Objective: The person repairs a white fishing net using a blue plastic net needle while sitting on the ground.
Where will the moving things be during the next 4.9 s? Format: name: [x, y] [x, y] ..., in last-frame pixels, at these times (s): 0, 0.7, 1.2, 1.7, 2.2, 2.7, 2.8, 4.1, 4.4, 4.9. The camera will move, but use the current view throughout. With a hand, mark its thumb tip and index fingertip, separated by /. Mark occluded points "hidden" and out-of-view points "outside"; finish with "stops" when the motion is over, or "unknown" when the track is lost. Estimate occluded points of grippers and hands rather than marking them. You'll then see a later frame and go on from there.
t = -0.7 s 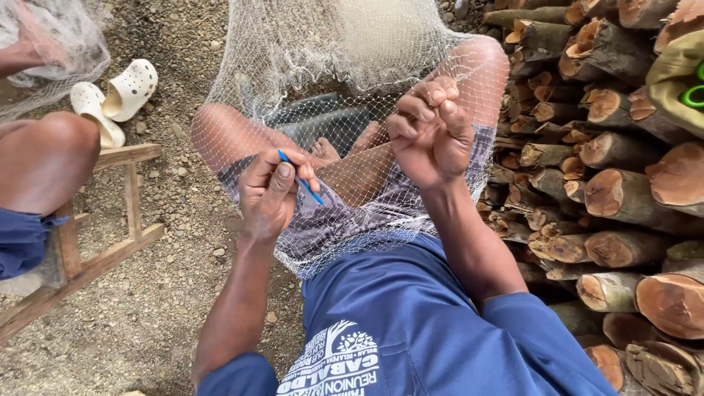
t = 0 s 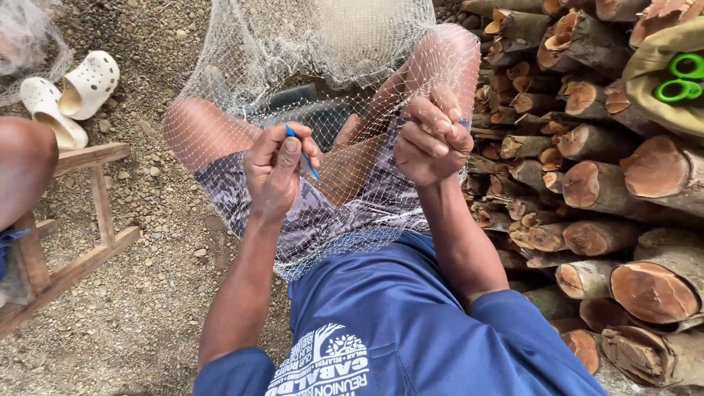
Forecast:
blue plastic net needle: [301, 152] [353, 123] [393, 112] [384, 128] [336, 223] [345, 185] [344, 153] [380, 106] [357, 97] [349, 117]
white fishing net: [330, 121] [334, 115] [332, 112] [339, 106] [333, 108] [327, 110] [328, 107] [330, 114] [330, 115] [322, 114]
left hand: [292, 142]/[307, 134] [355, 124]/[370, 112] [396, 120]/[395, 103] [382, 149]/[394, 135] [345, 227]/[366, 213] [351, 184]/[366, 168] [345, 159]/[365, 140] [403, 76]/[426, 72] [406, 84]/[405, 94] [384, 106]/[388, 92]
right hand: [450, 129]/[461, 115] [463, 117]/[474, 102] [439, 121]/[453, 104] [405, 112]/[423, 95] [404, 106]/[422, 90] [420, 81]/[438, 76] [416, 86]/[438, 75] [432, 95]/[455, 76] [418, 105]/[443, 86] [409, 97]/[436, 83]

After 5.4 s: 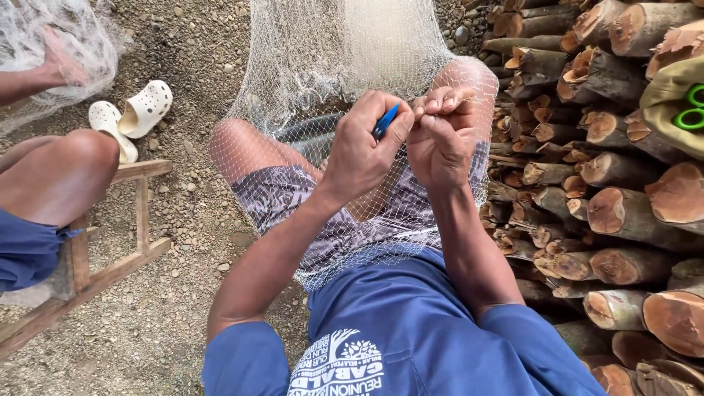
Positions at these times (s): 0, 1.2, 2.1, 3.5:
blue plastic net needle: [384, 123] [363, 180] [344, 169] [337, 172]
left hand: [410, 115]/[410, 117] [381, 166]/[386, 132] [365, 154]/[370, 137] [360, 158]/[372, 152]
right hand: [428, 112]/[451, 109] [427, 131]/[446, 116] [375, 116]/[379, 98] [406, 119]/[403, 114]

